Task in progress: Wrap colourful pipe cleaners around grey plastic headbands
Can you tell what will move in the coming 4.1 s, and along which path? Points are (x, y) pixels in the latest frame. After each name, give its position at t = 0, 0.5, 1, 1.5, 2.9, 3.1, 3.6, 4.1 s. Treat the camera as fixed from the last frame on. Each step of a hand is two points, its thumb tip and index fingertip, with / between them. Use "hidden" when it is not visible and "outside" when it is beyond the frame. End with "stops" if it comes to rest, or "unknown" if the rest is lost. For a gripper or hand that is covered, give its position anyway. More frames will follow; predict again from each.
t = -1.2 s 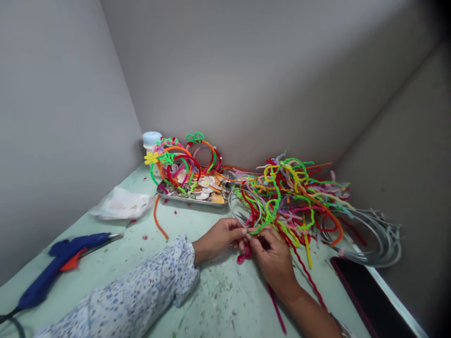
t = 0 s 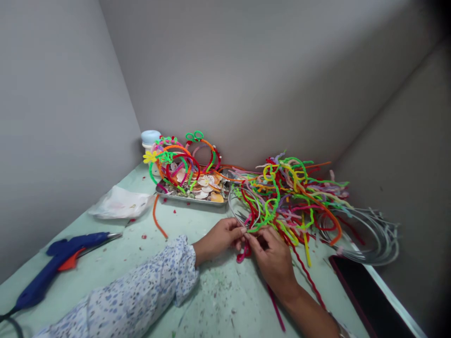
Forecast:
grey plastic headband: (256, 212) (257, 212) (256, 213) (256, 211) (253, 209) (251, 211) (247, 215) (253, 213)
green pipe cleaner: (275, 204) (271, 200) (215, 198) (202, 252) (201, 246) (204, 235) (198, 250) (202, 246)
left hand: (251, 229)/(246, 235) (251, 229)/(244, 235) (249, 230)/(242, 237) (251, 230)/(242, 235) (246, 231)/(248, 235) (245, 227)/(246, 232) (248, 240)/(248, 247) (245, 243)/(251, 248)
right hand: (250, 233)/(251, 238) (253, 236)/(250, 241) (253, 238)/(248, 239) (252, 240)/(246, 237) (259, 231)/(256, 229) (261, 232)/(260, 229) (260, 236)/(254, 229) (249, 249)/(238, 230)

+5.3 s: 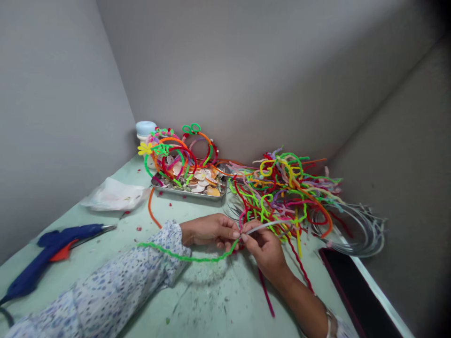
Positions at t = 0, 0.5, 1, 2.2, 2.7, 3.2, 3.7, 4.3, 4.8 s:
grey plastic headband: (271, 223) (272, 228) (275, 227) (277, 230) (276, 232) (277, 235) (271, 246) (274, 243) (274, 242)
green pipe cleaner: (190, 259) (194, 240) (196, 243) (268, 201) (259, 191) (245, 177) (236, 177) (246, 171) (273, 183)
left hand: (243, 236)/(237, 240) (238, 238)/(240, 232) (246, 239)/(240, 230) (249, 230)/(242, 229) (245, 226)/(241, 227) (243, 224)/(243, 223) (241, 222)/(242, 220) stops

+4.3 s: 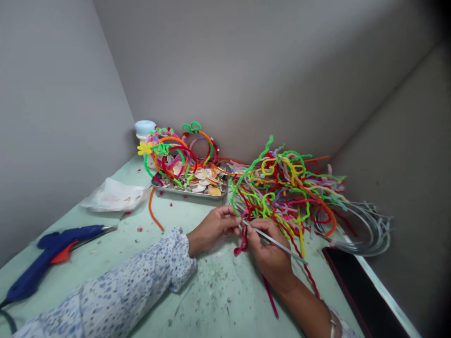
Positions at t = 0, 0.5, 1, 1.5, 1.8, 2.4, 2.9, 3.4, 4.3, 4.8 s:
grey plastic headband: (278, 243) (278, 242) (278, 244) (278, 258) (276, 265) (285, 260) (289, 255) (289, 246) (290, 243) (285, 236)
green pipe cleaner: (248, 170) (276, 182) (289, 194) (276, 212) (274, 217) (276, 222) (276, 219) (288, 203) (288, 254) (275, 255)
left hand: (244, 220)/(242, 219) (245, 222)/(241, 220) (246, 224)/(240, 223) (246, 225)/(242, 219) (245, 226)/(242, 221) (248, 226)/(248, 223) (249, 227)/(251, 225) (249, 226)/(248, 229) (247, 226)/(242, 233) (245, 230)/(236, 234)
right hand: (252, 229)/(251, 228) (251, 228)/(252, 229) (249, 231)/(250, 230) (248, 235)/(246, 235) (246, 238)/(244, 237) (253, 235)/(252, 234) (256, 236)/(254, 235) (255, 236)/(253, 233) (254, 238)/(252, 236) (253, 239)/(249, 237)

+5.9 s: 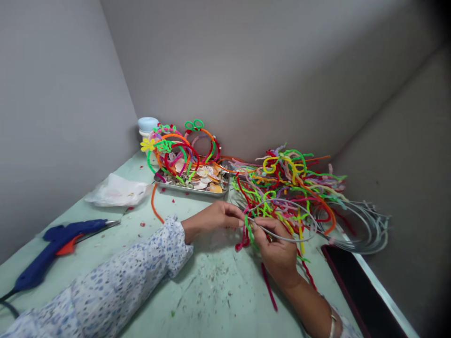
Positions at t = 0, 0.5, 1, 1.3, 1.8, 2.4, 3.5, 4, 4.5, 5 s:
grey plastic headband: (283, 222) (278, 225) (274, 240) (267, 224) (261, 204) (261, 200) (265, 222) (266, 218) stops
green pipe cleaner: (259, 249) (258, 248) (251, 240) (258, 245) (274, 203) (279, 226) (276, 194) (277, 208) (277, 203) (272, 193)
left hand: (245, 225)/(246, 224) (248, 221)/(246, 220) (244, 217)/(240, 215) (239, 210)/(235, 210) (232, 200)/(227, 201) (234, 205)/(230, 205) (240, 210)/(237, 212) (239, 208)/(234, 210) stops
right hand: (256, 226)/(254, 224) (255, 224)/(256, 223) (252, 232)/(248, 221) (256, 228)/(249, 219) (272, 221)/(252, 232) (241, 208)/(236, 201) (241, 214)/(234, 206) (242, 212)/(239, 209) (240, 212)/(237, 208) (239, 216)/(233, 214)

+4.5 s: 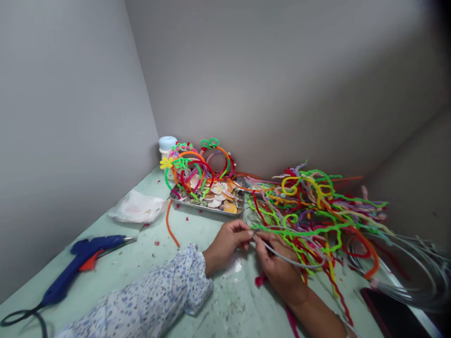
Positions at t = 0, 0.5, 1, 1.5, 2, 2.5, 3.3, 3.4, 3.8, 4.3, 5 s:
grey plastic headband: (292, 252) (291, 249) (291, 245) (290, 243) (293, 246) (290, 248) (286, 230) (285, 232) (284, 237) (282, 235) (281, 244)
green pipe cleaner: (302, 233) (296, 220) (295, 216) (294, 219) (299, 220) (303, 223) (306, 208) (304, 212) (300, 216) (302, 224) (304, 264)
right hand: (259, 239)/(254, 234) (257, 243)/(251, 241) (257, 241)/(252, 238) (258, 241)/(253, 238) (256, 245)/(252, 243) (254, 247)/(249, 241) (261, 241)/(257, 243) (260, 241)/(257, 245) (260, 241)/(257, 247) stops

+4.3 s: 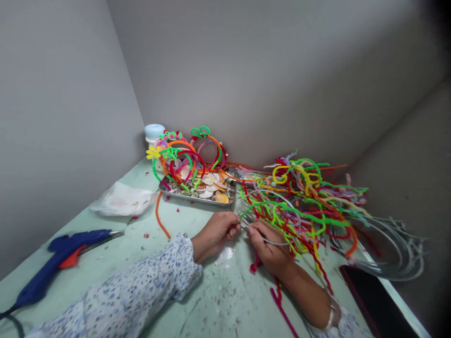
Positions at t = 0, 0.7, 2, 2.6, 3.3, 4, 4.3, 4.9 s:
grey plastic headband: (272, 222) (272, 230) (271, 236) (271, 221) (272, 219) (272, 214) (272, 213) (274, 206)
green pipe cleaner: (292, 210) (293, 248) (293, 246) (290, 229) (294, 226) (292, 212) (292, 214) (288, 202)
right hand: (252, 230)/(249, 237) (254, 228)/(250, 236) (253, 229)/(250, 240) (251, 226)/(249, 228) (252, 223)/(249, 221) stops

